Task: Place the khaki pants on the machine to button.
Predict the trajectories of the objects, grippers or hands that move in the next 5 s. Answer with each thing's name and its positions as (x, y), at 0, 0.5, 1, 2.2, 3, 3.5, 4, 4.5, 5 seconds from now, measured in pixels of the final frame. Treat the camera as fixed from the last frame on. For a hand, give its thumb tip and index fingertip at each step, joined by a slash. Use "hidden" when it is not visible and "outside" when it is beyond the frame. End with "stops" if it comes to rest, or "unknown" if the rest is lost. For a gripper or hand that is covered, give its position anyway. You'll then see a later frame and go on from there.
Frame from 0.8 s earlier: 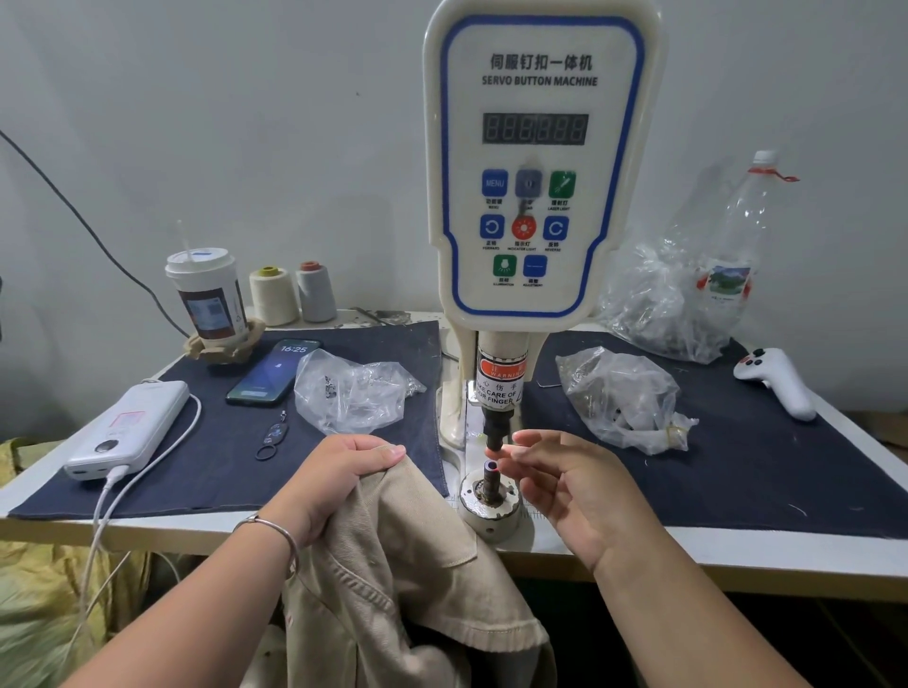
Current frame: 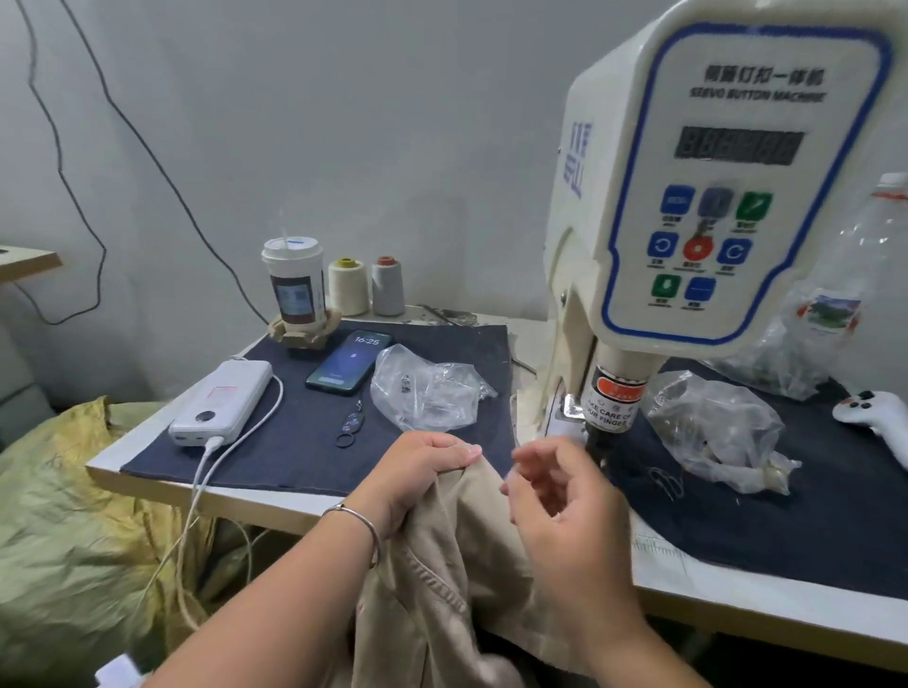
khaki shorts: (461, 589) (437, 568) (430, 577) (438, 603) (479, 592) (480, 600) (483, 610) (483, 618) (483, 619)
small metal rivet: hidden hidden hidden hidden hidden hidden (658, 478) (579, 476) (581, 485)
left hand: (482, 452)/(482, 474) (463, 465)/(479, 464) (454, 456)/(470, 460) (456, 465)/(472, 470) (480, 455)/(483, 477) stops
right hand: (510, 474)/(507, 463) (414, 389)/(416, 373) (409, 388)/(406, 374) (420, 382)/(414, 389) (705, 504)/(708, 509) (689, 513)/(694, 504) (655, 476)/(656, 484) (576, 475)/(583, 475) (587, 477)/(585, 472)

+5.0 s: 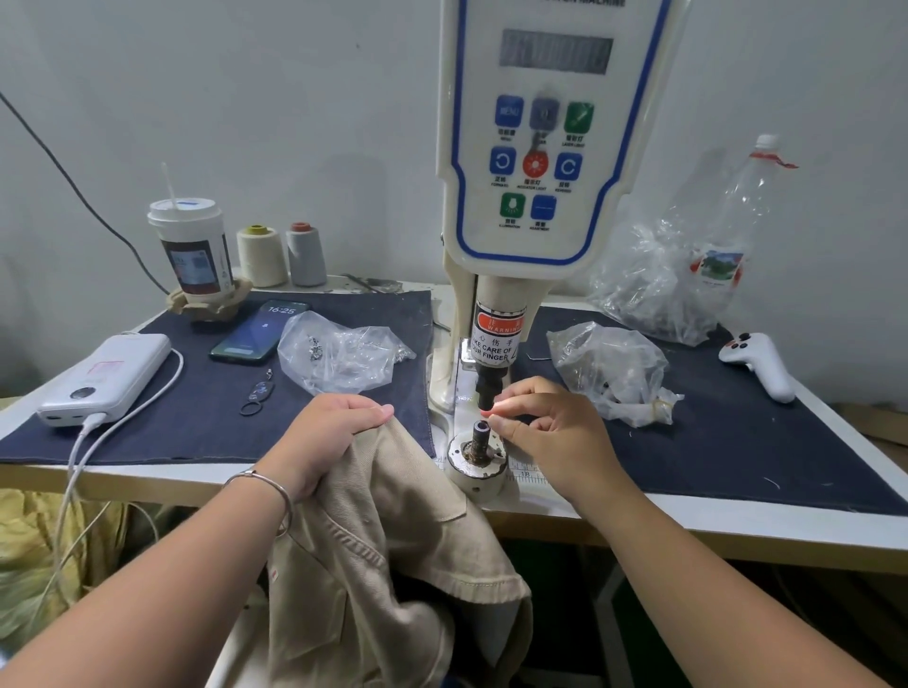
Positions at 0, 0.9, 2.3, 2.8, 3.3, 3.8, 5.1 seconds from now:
khaki shorts: (394, 565) (493, 643) (495, 549) (494, 554) (491, 553) (507, 610) outside
left hand: (393, 406)/(386, 432) (468, 492)/(434, 506) (448, 433)/(437, 442) (443, 432)/(435, 443) (441, 434)/(430, 444) (465, 485)/(433, 494) outside
right hand: (487, 418)/(484, 413) (578, 541)/(569, 530) (531, 431)/(550, 441) (533, 432)/(551, 442) (532, 433)/(550, 446) (589, 506)/(576, 510) outside/(872, 379)

